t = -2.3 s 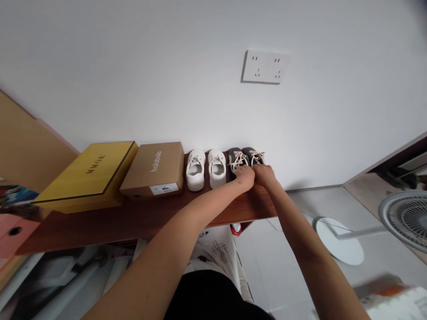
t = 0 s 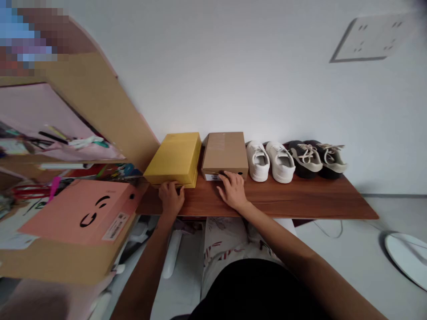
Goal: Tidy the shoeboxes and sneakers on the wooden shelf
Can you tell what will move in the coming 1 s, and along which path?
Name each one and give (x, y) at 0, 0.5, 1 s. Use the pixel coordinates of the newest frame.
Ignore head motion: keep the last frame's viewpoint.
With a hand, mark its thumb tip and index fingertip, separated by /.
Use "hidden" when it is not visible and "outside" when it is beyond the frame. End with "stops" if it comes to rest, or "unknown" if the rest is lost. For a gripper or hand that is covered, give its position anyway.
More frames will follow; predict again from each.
left hand: (182, 187)/(177, 184) (271, 174)/(269, 166) (257, 165)/(254, 166)
right hand: (221, 188)/(220, 177) (278, 172)/(286, 165) (294, 167)/(295, 169)

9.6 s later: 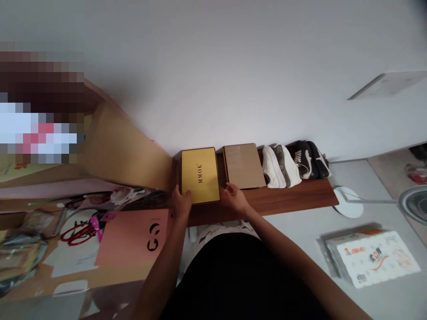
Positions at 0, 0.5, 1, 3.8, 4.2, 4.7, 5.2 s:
brown balabala shoebox: (243, 166) (242, 165) (247, 164) (235, 170) stops
white sneaker: (272, 167) (272, 167) (272, 167) (270, 166) (266, 163) (265, 161) (267, 166)
white sneaker: (288, 165) (288, 165) (288, 165) (285, 163) (284, 162) (280, 160) (281, 165)
left hand: (191, 189)/(181, 184) (231, 176)/(227, 177) (233, 181)/(228, 177) (279, 187)/(271, 182) (277, 184)/(275, 180) (277, 179)/(276, 180) (309, 179)/(304, 173)
right hand: (226, 190)/(226, 184) (258, 172)/(259, 169) unknown

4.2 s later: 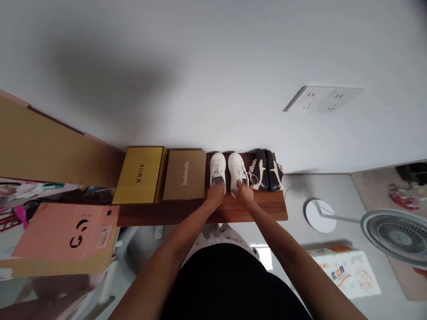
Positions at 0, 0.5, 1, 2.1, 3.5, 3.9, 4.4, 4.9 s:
left hand: (223, 194)/(224, 189) (225, 189)/(225, 189) (258, 192)/(256, 185) (259, 190)/(260, 186) (138, 213)/(142, 212) (141, 222)/(143, 216) (227, 191)/(226, 189) (218, 189)/(215, 184)
right hand: (233, 191)/(236, 189) (230, 187)/(229, 186) (275, 183)/(279, 182) (268, 187)/(267, 183) (176, 204)/(179, 197) (176, 213)/(176, 204) (229, 189)/(228, 187) (243, 187)/(242, 191)

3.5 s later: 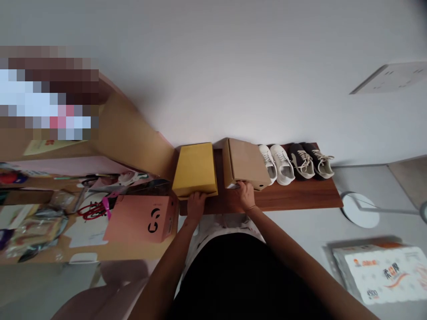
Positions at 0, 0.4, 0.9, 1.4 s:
left hand: (203, 199)/(204, 199) (206, 207)/(207, 202) (281, 177)/(280, 175) (270, 176)/(264, 173)
right hand: (236, 190)/(237, 184) (236, 199)/(234, 191) (280, 176)/(278, 174) (295, 173)/(294, 178)

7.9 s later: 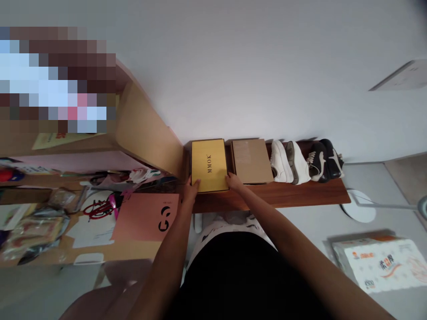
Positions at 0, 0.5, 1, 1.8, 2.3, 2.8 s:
brown balabala shoebox: (252, 161) (250, 160) (254, 158) (250, 155) (260, 157) (252, 159)
left hand: (199, 180)/(192, 175) (238, 166)/(237, 166) unknown

